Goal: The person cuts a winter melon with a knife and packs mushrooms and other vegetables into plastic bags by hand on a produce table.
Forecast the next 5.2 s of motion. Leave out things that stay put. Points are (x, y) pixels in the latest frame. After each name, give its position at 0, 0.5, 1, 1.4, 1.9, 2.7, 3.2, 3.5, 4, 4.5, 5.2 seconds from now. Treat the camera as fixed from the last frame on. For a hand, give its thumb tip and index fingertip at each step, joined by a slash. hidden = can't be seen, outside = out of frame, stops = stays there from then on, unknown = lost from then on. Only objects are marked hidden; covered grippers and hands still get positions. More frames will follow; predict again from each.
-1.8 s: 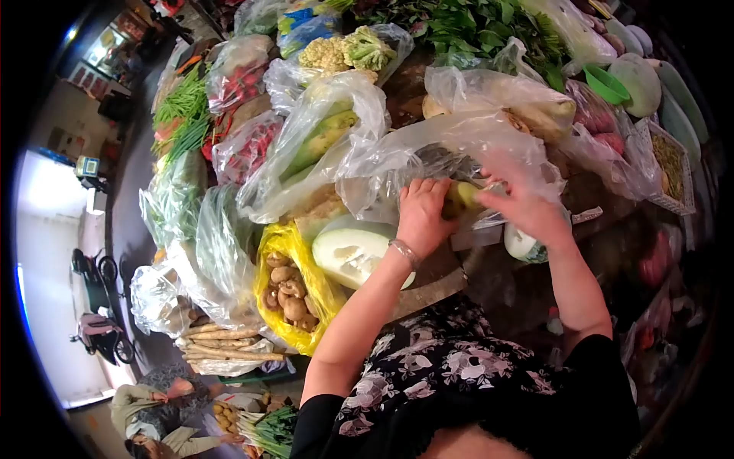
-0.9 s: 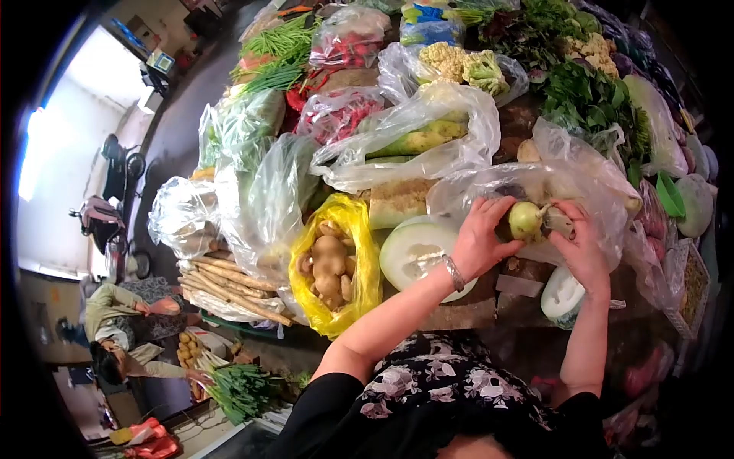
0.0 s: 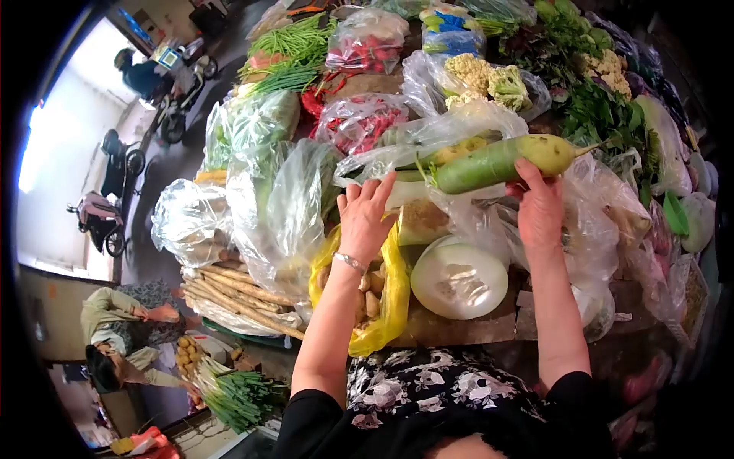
green radish: (502, 163) (445, 164) (428, 159) (484, 136) (586, 128) (430, 164) (415, 167) stops
clear plastic bag: (505, 224) (450, 206) (438, 205) (435, 190) (494, 200) (491, 222) (449, 222) (464, 241) (492, 257) (523, 249) (520, 236)
left hand: (391, 214)/(394, 178) (384, 225)/(395, 218) (375, 228)/(383, 216) (348, 178)/(345, 165) (479, 231)/(500, 213) (454, 265)/(463, 231) (415, 235)/(409, 239) (434, 250)/(428, 250) (449, 272)/(442, 273) (464, 283)/(464, 275) (456, 293)/(464, 274)
right hand: (523, 162)/(527, 150) (456, 155)/(458, 158) (440, 145)/(441, 150) (505, 132)/(514, 122) (650, 157)/(637, 143) (443, 160)/(443, 157) (462, 164)/(455, 177) (416, 227)/(412, 220) (509, 153)/(493, 153) (424, 301)/(412, 265) (573, 248)/(570, 247)

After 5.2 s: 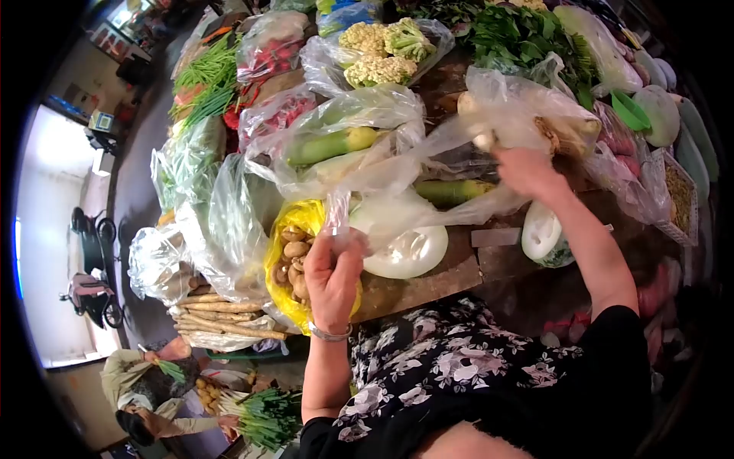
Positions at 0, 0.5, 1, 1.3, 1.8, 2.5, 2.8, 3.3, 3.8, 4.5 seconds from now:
green radish with dark blemishes: (454, 192) (459, 193) (447, 175) (436, 179) (484, 142) (452, 227) (397, 205) (255, 139) (340, 134) (364, 112)
clear plastic bag: (430, 172) (430, 178) (421, 168) (415, 166) (398, 151) (442, 224) (451, 265) (470, 205) (439, 170) (439, 170)
left hand: (354, 247)/(355, 226) (394, 260)/(393, 225) (386, 249)/(383, 219) (373, 250)/(367, 219) (308, 239)/(233, 207) (474, 260)/(461, 186) (418, 233)/(391, 184) (283, 153)/(242, 129) (341, 152)/(326, 114) (308, 139)/(317, 107)
right hand: (507, 169)/(506, 170) (492, 207)/(490, 182) (480, 174)/(467, 146) (468, 177)/(462, 170) (532, 107)/(527, 93) (470, 216)/(454, 170) (481, 253)/(447, 178) (498, 192)/(477, 152) (369, 121)/(374, 117) (383, 87)/(385, 94)

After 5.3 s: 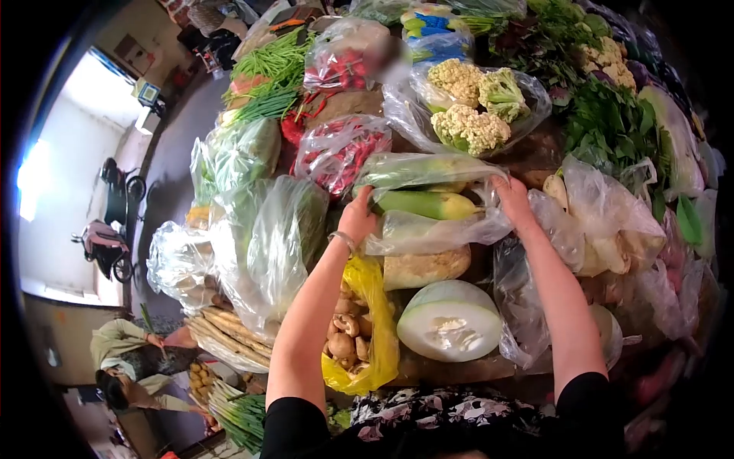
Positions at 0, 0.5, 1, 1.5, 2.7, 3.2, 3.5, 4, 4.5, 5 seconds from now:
plastic bag of green radishes: (430, 203) (490, 187) (480, 180) (476, 182) (500, 194) stops
small cut winter melon piece: (606, 335) (606, 335) (606, 335) (606, 335) (606, 335) (606, 335) (606, 335) (466, 389) (482, 413) (539, 430)
left hand: (369, 212)/(369, 185) (416, 189)/(429, 169) (411, 190)/(422, 176) (376, 209)/(377, 197) (443, 432)/(460, 432) (472, 412)/(475, 409) (476, 390)/(480, 383) (477, 389)/(477, 381) (481, 411)/(489, 400) (522, 444)/(532, 423)
right hand: (492, 174)/(489, 176) (559, 155)/(557, 156) (480, 236)/(472, 208) (490, 249)/(483, 242) (485, 452)/(484, 449) (482, 440)/(479, 438) (483, 422)/(474, 420) (470, 404)/(461, 395) (479, 426)/(474, 417) (557, 449)/(557, 432)

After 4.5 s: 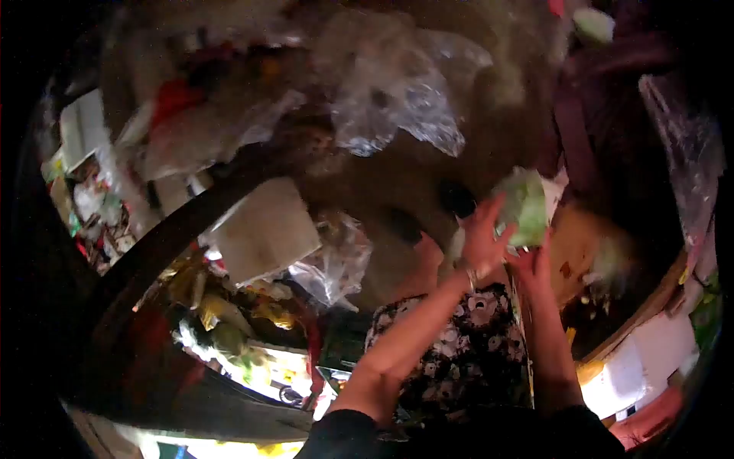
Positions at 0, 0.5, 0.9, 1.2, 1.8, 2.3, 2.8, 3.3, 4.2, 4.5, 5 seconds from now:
small cut winter melon piece: (524, 210) outside hidden hidden hidden (84, 404) (91, 412) stops
long kitchen knife: (47, 318) (47, 318) (47, 318) (47, 318) (71, 327) (96, 339) (196, 374) (194, 359) stops
left hand: (510, 228)/(496, 194) outside unknown

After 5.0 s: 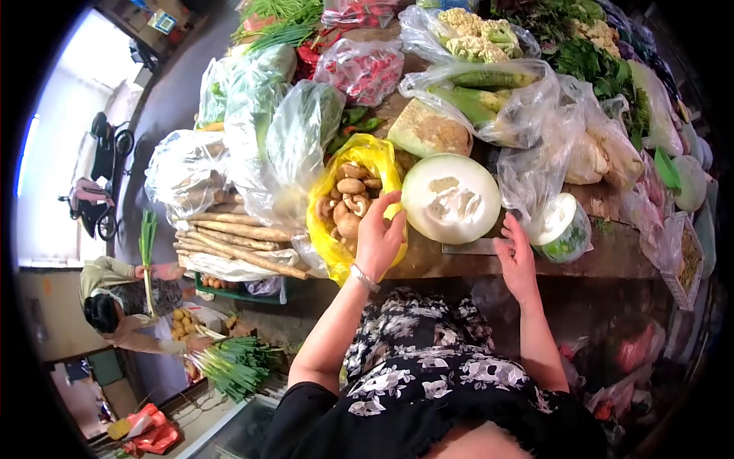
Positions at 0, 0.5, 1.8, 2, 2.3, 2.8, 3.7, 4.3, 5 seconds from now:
large cut winter melon half: (451, 199) (449, 198) (478, 201) stops
plastic bag of dark green vegetables: (304, 132) (304, 132) (304, 132) (304, 132) (298, 135) (286, 133) (356, 46) (633, 225) (610, 209)
plastic bag of light green stalks: (252, 143) (252, 143) (252, 143) (252, 142) (229, 159) (243, 140) (434, 163) (639, 287) (628, 272)
left hand: (404, 213)/(398, 194) (416, 194)/(400, 179) (258, 187)/(237, 161) (238, 187)/(240, 181) (191, 178)/(196, 173) (225, 193)/(230, 188) (295, 236)/(301, 224) (445, 238)/(453, 232) (468, 247)/(473, 241)
right hand: (496, 241)/(506, 216) (493, 211)/(494, 204) (337, 197)/(346, 161) (287, 181)/(307, 137) (309, 150)/(304, 149) (289, 191)/(287, 179) (455, 18)/(455, 37) (661, 255)/(660, 251) (628, 229)/(633, 214)

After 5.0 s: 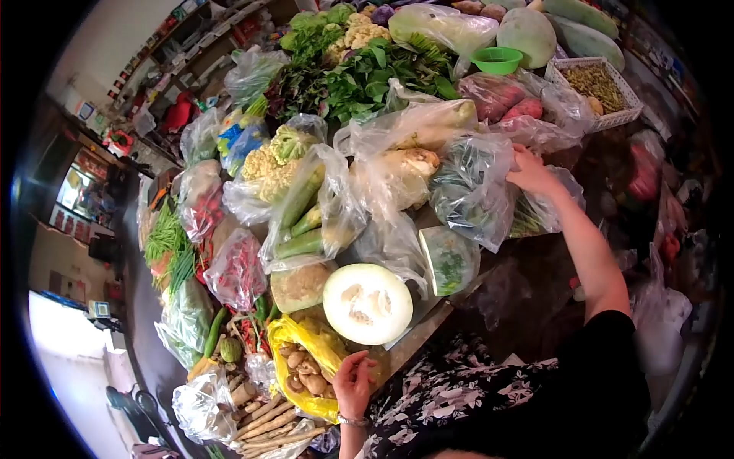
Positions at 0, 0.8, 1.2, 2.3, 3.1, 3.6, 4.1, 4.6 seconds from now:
plastic bag of light green stalks: (542, 204) (525, 197) (525, 197) hidden hidden hidden hidden hidden
plastic bag of red chili peppers: (235, 270) (235, 270) (235, 270) (235, 270) (235, 270) (227, 280) (222, 263) (194, 271)
left hand: (365, 361)/(367, 352) (366, 371)/(366, 362) (370, 371)/(367, 365) (281, 409)/(272, 399) (264, 409)/(258, 405) stops
right hand: (507, 171)/(499, 152) (467, 263)/(452, 237) (452, 277)/(438, 260) (320, 364)/(309, 349) (252, 330)/(247, 314) (232, 305)/(210, 281) (231, 280)/(212, 262) (180, 306)/(175, 302)

